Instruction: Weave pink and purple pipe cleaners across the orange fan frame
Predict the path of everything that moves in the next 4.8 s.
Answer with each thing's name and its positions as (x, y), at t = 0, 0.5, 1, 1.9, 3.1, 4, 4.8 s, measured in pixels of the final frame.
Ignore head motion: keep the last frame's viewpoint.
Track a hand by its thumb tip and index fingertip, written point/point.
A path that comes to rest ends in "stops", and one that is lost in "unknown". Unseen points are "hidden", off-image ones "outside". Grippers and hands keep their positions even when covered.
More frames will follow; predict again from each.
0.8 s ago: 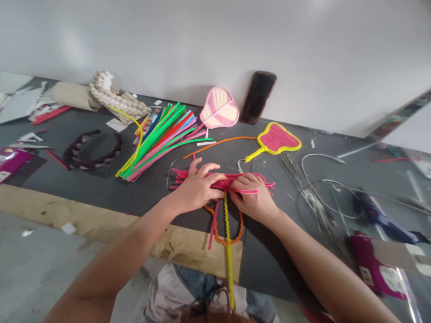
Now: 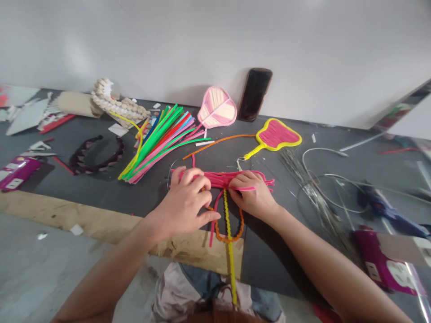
pink pipe cleaner: (225, 189) (225, 190) (225, 189) (226, 183) stops
left hand: (216, 211)/(203, 206) (217, 210)/(218, 210) (215, 190)/(219, 187) (220, 182)/(218, 186) (215, 183)/(219, 187) (218, 182)/(221, 183) (221, 182)/(224, 186)
right hand: (231, 187)/(232, 190) (231, 186)/(233, 189) (232, 186)/(232, 189) (233, 186)/(231, 187) (228, 185)/(230, 189) (227, 185)/(226, 185) (227, 182)/(223, 180)

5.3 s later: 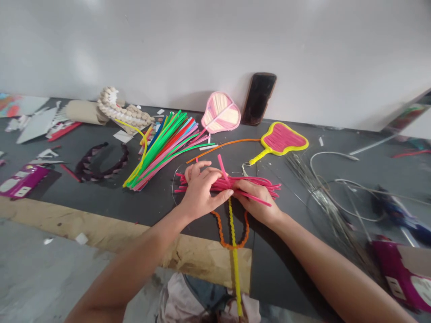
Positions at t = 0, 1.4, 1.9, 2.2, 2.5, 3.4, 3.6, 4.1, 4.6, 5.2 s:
left hand: (228, 189)/(225, 181) (227, 188)/(231, 188) (226, 188)/(228, 191) (227, 190)/(227, 192) (228, 189)/(229, 191) (227, 187)/(230, 186) (227, 187)/(231, 186) stops
right hand: (232, 189)/(228, 191) (240, 193)/(237, 200) (242, 197)/(236, 199) (244, 194)/(234, 198) (237, 194)/(231, 194) (233, 189)/(233, 191) (233, 188)/(234, 191) (236, 186)/(236, 190) (235, 186)/(235, 190) (232, 187)/(237, 191)

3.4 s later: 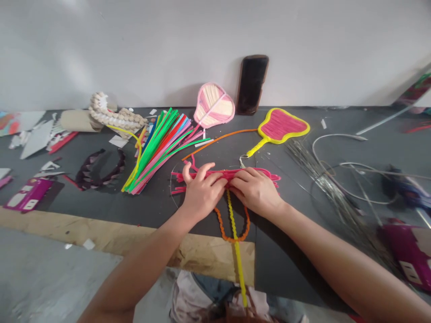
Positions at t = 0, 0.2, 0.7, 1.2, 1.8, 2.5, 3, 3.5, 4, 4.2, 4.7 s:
left hand: (224, 182)/(228, 182) (224, 182)/(229, 181) (224, 183)/(230, 178) (224, 182)/(230, 179) (223, 180)/(227, 178) (222, 182)/(226, 184) (229, 201)/(229, 187) (229, 204)/(229, 188) (229, 204)/(228, 187) (228, 203)/(227, 188) (223, 197)/(223, 184)
right hand: (231, 184)/(232, 186) (231, 183)/(233, 186) (234, 180)/(235, 184) (233, 181)/(234, 185) (230, 182)/(236, 185) (236, 185)/(233, 186) (238, 188)/(233, 187) (241, 182)/(237, 183) (242, 180)/(240, 183) (245, 179)/(241, 182) (247, 180)/(241, 180)

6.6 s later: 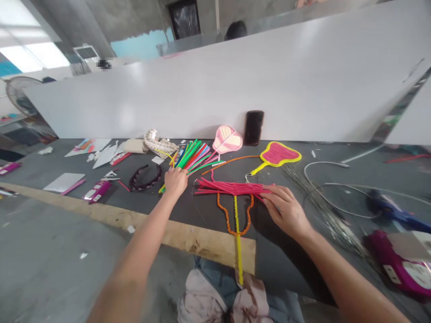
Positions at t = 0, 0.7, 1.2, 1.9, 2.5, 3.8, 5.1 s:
bunch of multicolored pipe cleaners: (189, 160) (187, 163) (189, 164) (189, 164) (188, 163) (174, 165) (170, 163)
left hand: (187, 176)/(187, 176) (178, 168)/(179, 170) (188, 176)/(188, 175) (187, 169)/(185, 171) (183, 166)/(183, 167) (170, 165)/(172, 164) (168, 177)/(170, 172)
right hand: (264, 201)/(257, 197) (276, 197)/(268, 195) (273, 199)/(267, 198) (271, 201)/(265, 201) (271, 201)/(265, 201) (270, 204)/(264, 205) (172, 180)/(175, 179)

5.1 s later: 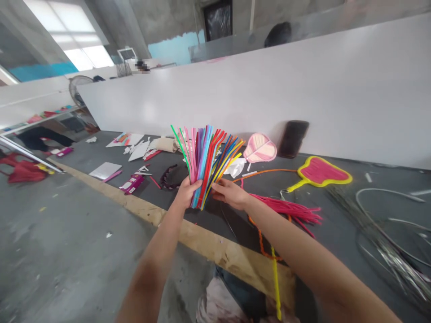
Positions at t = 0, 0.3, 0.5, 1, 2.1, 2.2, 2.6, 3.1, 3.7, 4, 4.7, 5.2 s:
bunch of multicolored pipe cleaners: (205, 165) (206, 168) (209, 168) (211, 168) (216, 171) (212, 173) (212, 173) (212, 173) (212, 173) (210, 169) (218, 174) (219, 175)
left hand: (204, 180)/(203, 174) (207, 184)/(205, 173) (209, 185)/(208, 175) (209, 183)/(208, 172) (210, 179)/(205, 167) (229, 190)/(233, 179) (278, 226)/(269, 197) (278, 228)/(268, 198) (268, 210)/(265, 195) (207, 179)/(204, 171) (221, 199)/(218, 185) (221, 200)/(218, 190)
right hand: (209, 184)/(210, 183) (210, 181)/(212, 177) (214, 183)/(216, 178) (213, 184)/(215, 180) (272, 214)/(264, 202) (270, 217)/(265, 201) (272, 217)/(269, 200) (270, 218)/(269, 200) (268, 218)/(268, 200) (269, 216)/(268, 200) (237, 177)/(231, 178) (229, 173)/(232, 179)

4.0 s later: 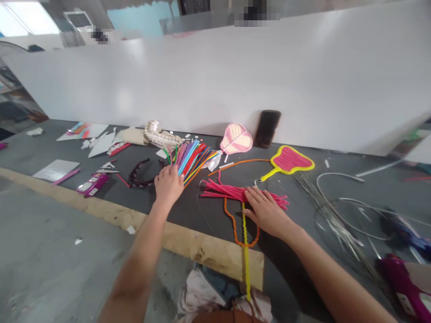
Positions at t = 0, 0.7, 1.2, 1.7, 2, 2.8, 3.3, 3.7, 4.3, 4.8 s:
bunch of multicolored pipe cleaners: (185, 164) (193, 169) (195, 169) (197, 169) (196, 169) (194, 166) (192, 165) (191, 170) (191, 170) (193, 165)
purple pipe cleaner: hidden hidden hidden (210, 171) (213, 168) (223, 162) (286, 153) (319, 205) (297, 216) (314, 209)
left hand: (181, 175)/(177, 167) (196, 195)/(194, 181) (197, 196)/(194, 186) (196, 196)/(193, 185) (194, 193)/(194, 186) (187, 189)/(191, 185) (198, 188)/(199, 181) (235, 191)/(239, 189) (241, 194)/(247, 189) (202, 176)/(203, 167)
right hand: (244, 208)/(243, 192) (213, 171)/(207, 173) (206, 167)/(209, 174) (209, 169)/(214, 172) (211, 166)/(215, 169) (223, 149)/(227, 156) (292, 163)/(285, 160) (284, 204)/(279, 206) (268, 205)/(262, 209) (284, 201)/(280, 203)

